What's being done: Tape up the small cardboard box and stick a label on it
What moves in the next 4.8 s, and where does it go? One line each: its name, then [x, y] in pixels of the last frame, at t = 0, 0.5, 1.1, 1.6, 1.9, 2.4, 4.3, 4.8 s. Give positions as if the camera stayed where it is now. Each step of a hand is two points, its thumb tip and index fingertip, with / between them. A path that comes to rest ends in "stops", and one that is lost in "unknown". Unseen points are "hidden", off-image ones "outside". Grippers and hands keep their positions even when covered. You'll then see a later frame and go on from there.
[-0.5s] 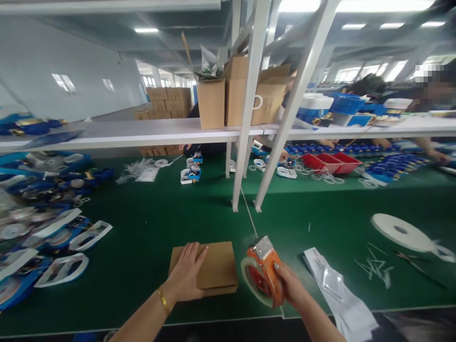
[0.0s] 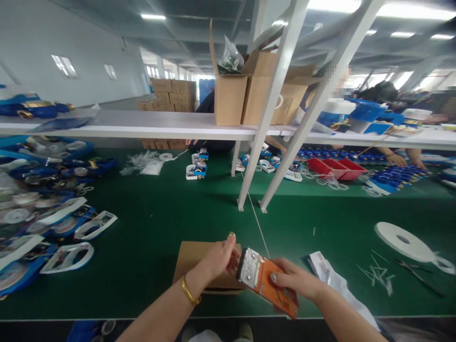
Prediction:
small brown cardboard box: [207, 266] [207, 266] [207, 266] [207, 266] [207, 266] [217, 263] [231, 241] [213, 261]
orange tape dispenser: [268, 281] [256, 288] [252, 260] [252, 259] [252, 260] [268, 265] [281, 275] [308, 312]
left hand: [232, 234]/[236, 258] [218, 245]/[217, 262] [166, 241]/[165, 254] [179, 260]/[176, 251] [184, 272]/[180, 234] [203, 291]/[212, 243] [234, 254]/[239, 235] [223, 263]/[215, 229]
right hand: [271, 278]/[260, 277] [256, 288]/[255, 288] [242, 257]/[250, 256] [247, 258]/[250, 260] [249, 259]/[250, 264] [266, 265]/[270, 269] [276, 267]/[282, 278] [313, 295]/[298, 306]

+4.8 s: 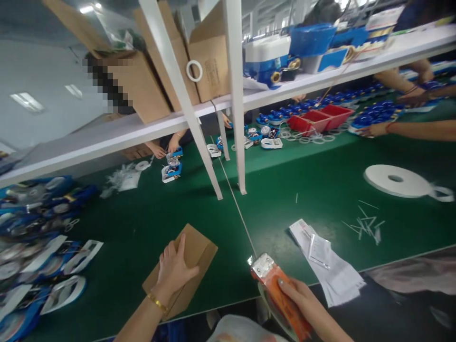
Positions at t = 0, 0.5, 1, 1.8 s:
small brown cardboard box: [181, 270] [178, 280] stops
orange tape dispenser: [279, 295] [243, 307] [237, 297] [228, 283]
left hand: [194, 268]/[183, 235] [209, 252]/[223, 282] [212, 250]/[205, 268] [190, 231]/[188, 238]
right hand: [280, 280]/[274, 288] [242, 305]/[250, 311] unknown

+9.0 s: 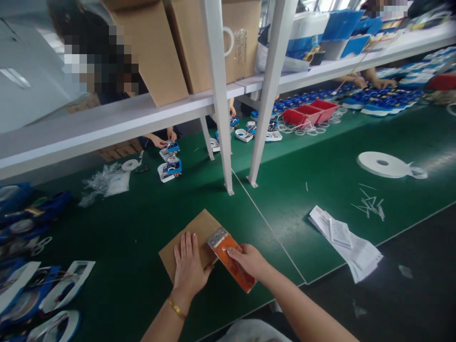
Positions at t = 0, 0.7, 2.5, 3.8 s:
small brown cardboard box: [192, 247] [194, 246] [214, 274] [175, 259]
orange tape dispenser: [232, 259] [238, 271] hidden hidden
left hand: [209, 266]/[195, 238] [205, 256]/[192, 228] [235, 299]/[205, 265] [170, 226]/[170, 217]
right hand: [230, 249]/[235, 257] [237, 263]/[241, 271] unknown

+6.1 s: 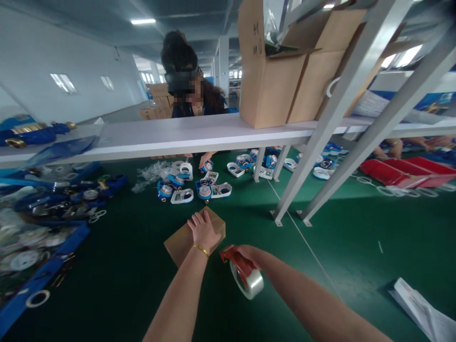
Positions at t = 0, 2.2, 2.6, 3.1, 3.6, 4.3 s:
small brown cardboard box: [194, 237] [234, 301] [237, 306] [235, 300] [212, 275] [205, 264]
orange tape dispenser: [243, 270] outside outside outside outside [226, 325]
left hand: [218, 232]/[204, 210] outside/[219, 301] outside/[234, 307] outside/[217, 292] [183, 289]/[184, 263] [166, 263]/[174, 268]
right hand: [235, 248]/[234, 259] outside outside outside [238, 332]/outside [221, 307]/[227, 317]

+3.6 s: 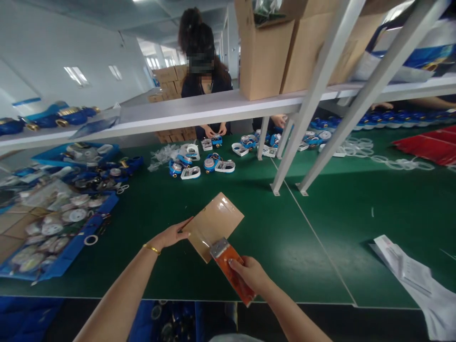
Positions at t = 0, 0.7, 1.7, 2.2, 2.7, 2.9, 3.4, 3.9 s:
small brown cardboard box: [213, 226] [208, 222] [210, 220] [206, 218] [192, 202] [190, 204] [196, 216] [202, 237]
orange tape dispenser: [233, 271] [222, 257] [234, 272] [218, 252] [193, 218] [192, 224] [227, 264] [225, 285]
left hand: [190, 232]/[191, 218] [177, 218]/[184, 224] [198, 219]/[195, 209] [188, 209]/[189, 204] [185, 190]/[185, 201] [183, 190]/[181, 203] [190, 205]/[187, 216] [193, 217]/[189, 231]
right hand: [230, 260]/[234, 268] [219, 245]/[223, 254] [233, 263]/[236, 270] [216, 242]/[219, 248] [188, 208]/[190, 215] [190, 214]/[195, 222] [227, 257]/[230, 263] [224, 275]/[228, 283]

